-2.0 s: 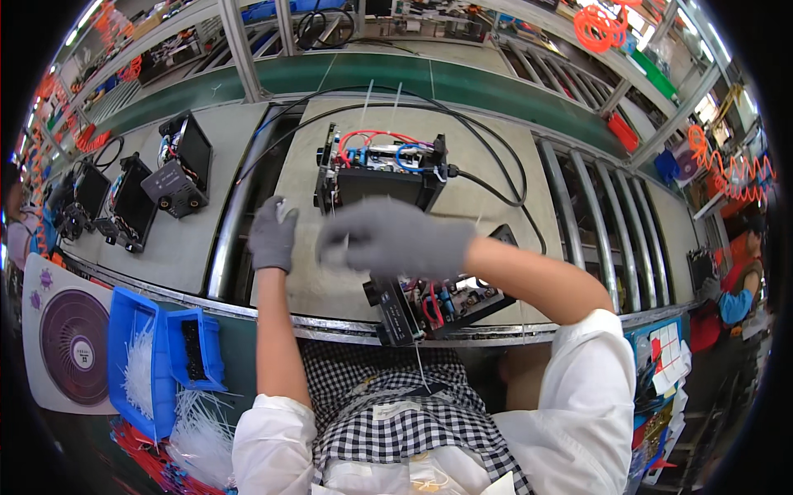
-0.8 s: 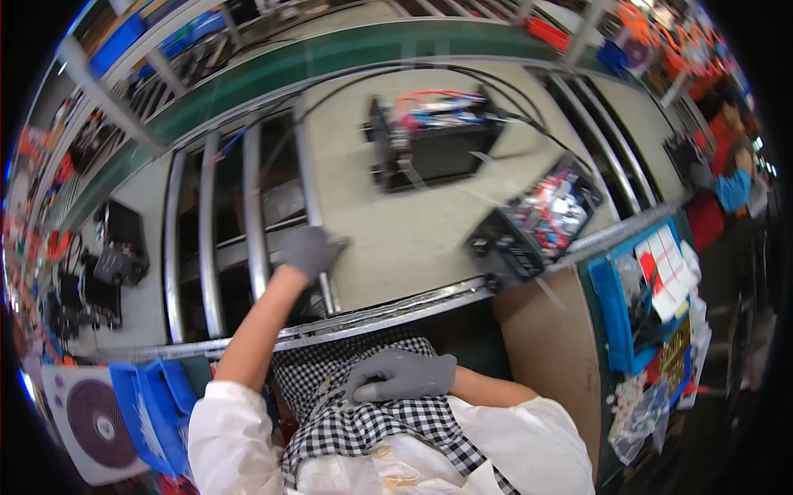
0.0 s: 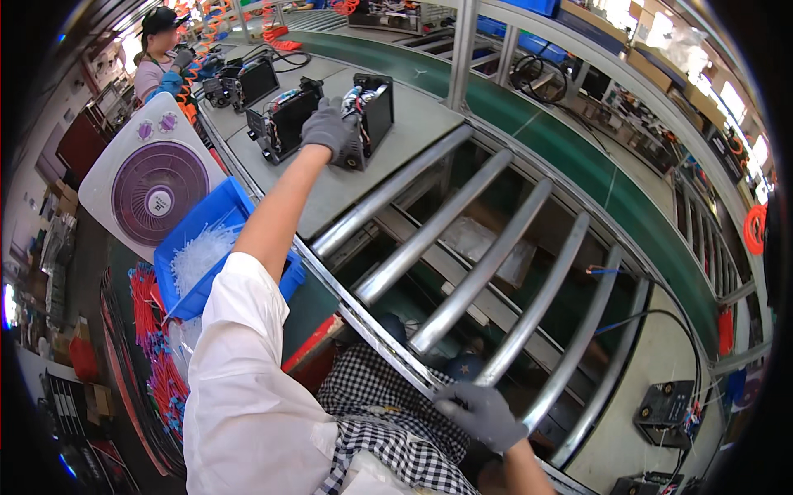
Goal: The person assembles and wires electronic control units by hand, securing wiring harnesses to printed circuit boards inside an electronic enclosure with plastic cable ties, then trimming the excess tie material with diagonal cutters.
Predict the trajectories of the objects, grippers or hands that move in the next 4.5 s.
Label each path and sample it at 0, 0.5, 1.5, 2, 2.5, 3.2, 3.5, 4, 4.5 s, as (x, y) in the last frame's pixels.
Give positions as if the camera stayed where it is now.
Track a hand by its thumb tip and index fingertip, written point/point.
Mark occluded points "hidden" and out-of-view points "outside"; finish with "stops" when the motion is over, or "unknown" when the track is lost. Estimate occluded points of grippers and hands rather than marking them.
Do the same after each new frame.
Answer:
gray work pallet: (341, 161) (336, 152) (424, 253) (508, 316) stops
open black unit with circuit boards: (285, 121) (288, 117) (411, 209) (500, 287) (504, 347) (488, 340) (493, 360) (501, 353) (501, 353)
open black unit with circuit boards: (363, 120) (364, 121) (529, 230) (595, 293) (617, 315) (607, 363) stops
left hand: (360, 117)/(349, 108) (346, 126)/(344, 115) (496, 277)/(509, 248) (458, 306)/(452, 282) (476, 401)/(484, 383) (440, 304)/(451, 276) (425, 349)/(431, 315) (435, 391)/(440, 369) (447, 389)/(459, 371)
right hand: (442, 404)/(439, 395) (316, 229)/(318, 211) (491, 352)/(495, 336) (578, 341)/(618, 336) (610, 350)/(652, 354) (569, 417)/(599, 406) (510, 405)/(548, 390) (488, 417)/(505, 410) (456, 402)/(467, 389)

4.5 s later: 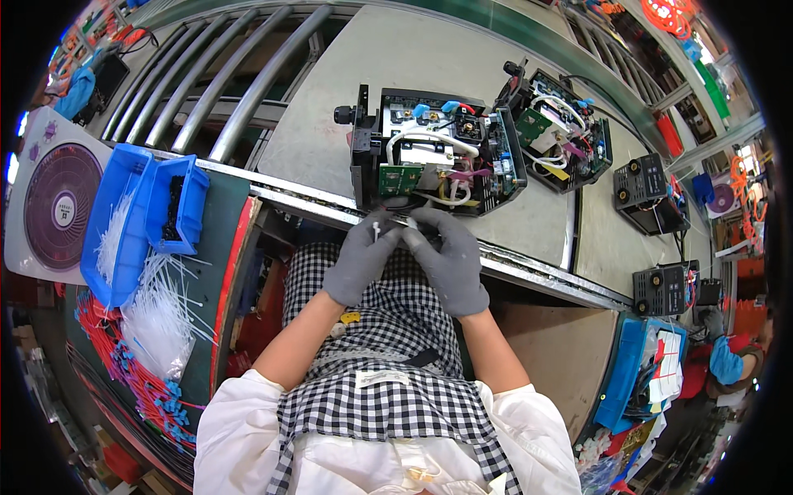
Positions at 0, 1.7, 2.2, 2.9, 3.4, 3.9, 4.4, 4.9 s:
white cable tie: (399, 223) (423, 218) (418, 238) (417, 243) (414, 243) (412, 243) (411, 245) (415, 239)
left hand: (401, 230)/(405, 210) (411, 218)/(408, 213) (430, 218)/(435, 226) (417, 218)/(426, 224) (415, 218)/(424, 228) (413, 218)/(425, 227) (414, 223)/(424, 233) (419, 218)/(424, 232)
right hand: (416, 233)/(421, 216) (447, 223)/(447, 224) (449, 221)/(450, 211) (442, 225)/(443, 214) (440, 226)/(443, 216) (440, 227)/(443, 216) (441, 230)/(440, 219) (436, 241)/(435, 232)

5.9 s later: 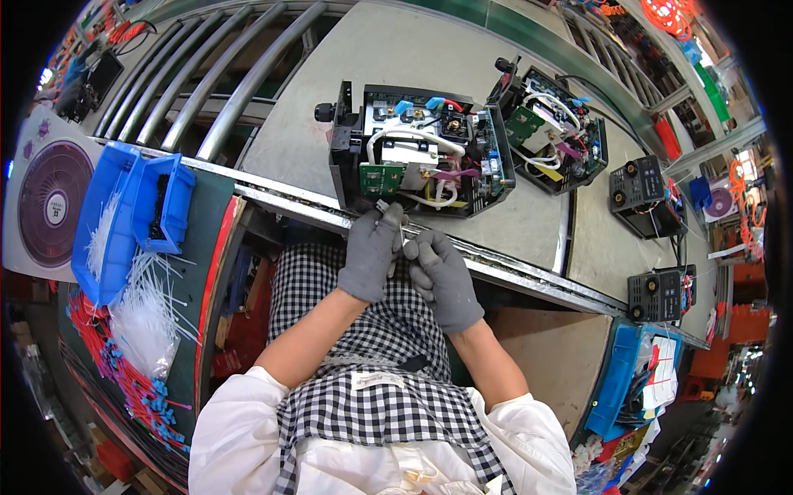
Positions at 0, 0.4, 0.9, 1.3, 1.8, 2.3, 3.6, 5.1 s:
white cable tie: (401, 230) (333, 217) stops
white cable tie: hidden (386, 266) (524, 192) (526, 157) (499, 137) (491, 133) (473, 210) (406, 177)
left hand: (400, 205)/(406, 226) (415, 281)/(413, 227) (473, 226)/(455, 169) (480, 204)/(456, 162) (466, 186)/(464, 158) (472, 188)/(459, 152) (465, 183)/(468, 195) (517, 244)/(509, 206)
right hand: (425, 241)/(422, 244) (402, 269)/(405, 241) (582, 195)/(578, 188) (552, 159)/(563, 153) (524, 116)/(523, 116) (515, 105)/(515, 110) (485, 209)/(485, 202) (501, 252)/(523, 232)

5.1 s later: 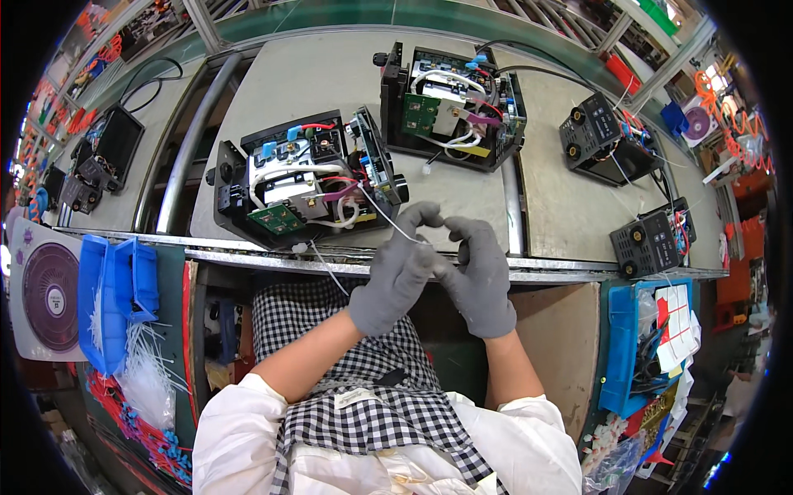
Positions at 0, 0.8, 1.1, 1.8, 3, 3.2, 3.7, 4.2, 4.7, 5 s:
white cable tie: hidden hidden hidden (412, 136) (395, 145) (397, 146) (391, 146) stops
left hand: (429, 246)/(432, 203) (382, 193)/(352, 153) (374, 158)/(361, 145) (385, 174)/(374, 144) (393, 146)/(393, 165) stops
right hand: (432, 255)/(452, 227) (435, 166)/(437, 162) (433, 165)/(436, 160) (442, 133)/(442, 125) (409, 157)/(411, 149) (414, 159)/(412, 149) (406, 166)/(407, 155) stops

